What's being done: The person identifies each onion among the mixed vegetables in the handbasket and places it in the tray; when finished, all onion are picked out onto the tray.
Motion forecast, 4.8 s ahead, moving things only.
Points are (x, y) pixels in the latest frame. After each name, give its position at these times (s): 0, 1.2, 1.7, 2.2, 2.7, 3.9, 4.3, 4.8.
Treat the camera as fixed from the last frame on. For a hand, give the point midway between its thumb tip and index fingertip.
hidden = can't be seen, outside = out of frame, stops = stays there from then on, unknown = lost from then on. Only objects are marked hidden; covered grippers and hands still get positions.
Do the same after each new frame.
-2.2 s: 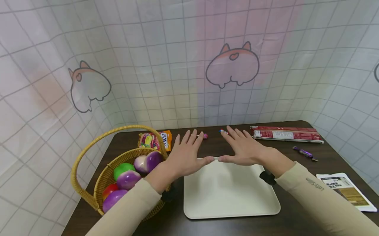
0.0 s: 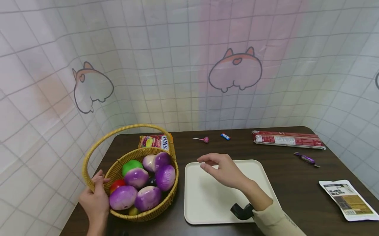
deep purple onion: (165, 178) (172, 174) (172, 174) (181, 165) (185, 164) (205, 154) (207, 157) (203, 163)
left hand: (107, 174) (114, 171) (114, 171) (115, 173) (114, 177) stops
right hand: (197, 162) (169, 171) (171, 170) (179, 161) (184, 161) (200, 153) (204, 155) (200, 161)

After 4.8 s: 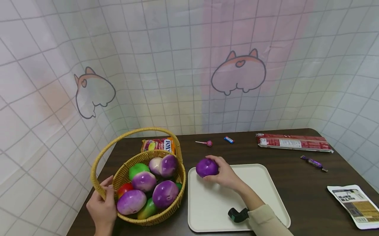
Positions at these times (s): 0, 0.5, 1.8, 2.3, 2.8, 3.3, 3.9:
deep purple onion: (207, 168) (202, 172) (199, 174) stops
right hand: (204, 166) (200, 170) (201, 170) (206, 160) (196, 163) (183, 172) (170, 183)

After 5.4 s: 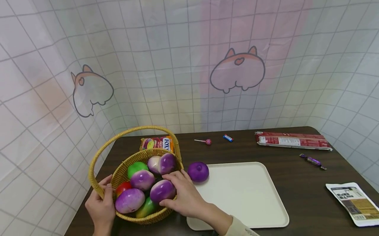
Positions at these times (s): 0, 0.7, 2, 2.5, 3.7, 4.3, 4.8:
purple and white onion: (163, 191) (168, 183) (184, 171) (189, 169) (210, 164) (220, 161) (224, 163)
right hand: (162, 186) (166, 180) (180, 167) (184, 162) (205, 162) (215, 158) (219, 160)

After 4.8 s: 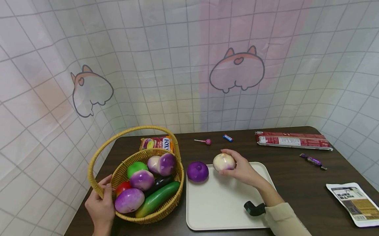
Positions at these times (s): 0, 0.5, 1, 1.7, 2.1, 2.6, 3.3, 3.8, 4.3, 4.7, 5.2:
purple and white onion: (224, 163) (225, 168) (223, 170) stops
right hand: (219, 160) (219, 164) (218, 167) (216, 167) (217, 166) (219, 161) (208, 159) (188, 173) (170, 181) (154, 190) (141, 195)

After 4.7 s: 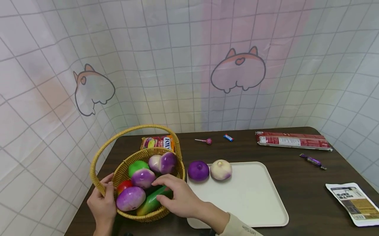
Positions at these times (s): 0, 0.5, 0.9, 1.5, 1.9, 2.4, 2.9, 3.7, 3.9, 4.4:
light purple onion: (131, 199) (131, 199) (131, 199) (131, 199) (131, 199) (132, 201) (135, 201) (154, 191) (159, 190) (173, 185)
right hand: (156, 188) (143, 194) (137, 193) (133, 194) (132, 193) (133, 197) (135, 198) (151, 189) (155, 185) (168, 180)

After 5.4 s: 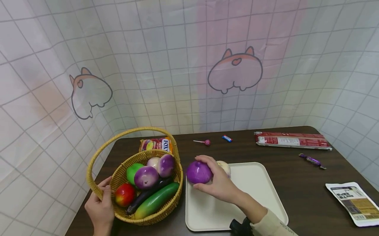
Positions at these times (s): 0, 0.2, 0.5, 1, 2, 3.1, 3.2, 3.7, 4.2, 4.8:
light purple onion: (200, 172) (206, 170) (211, 167) (222, 160) (246, 157) (244, 169) stops
right hand: (193, 171) (200, 168) (204, 165) (217, 158) (240, 153) (238, 167) (238, 167) (238, 167) (238, 166) (239, 164)

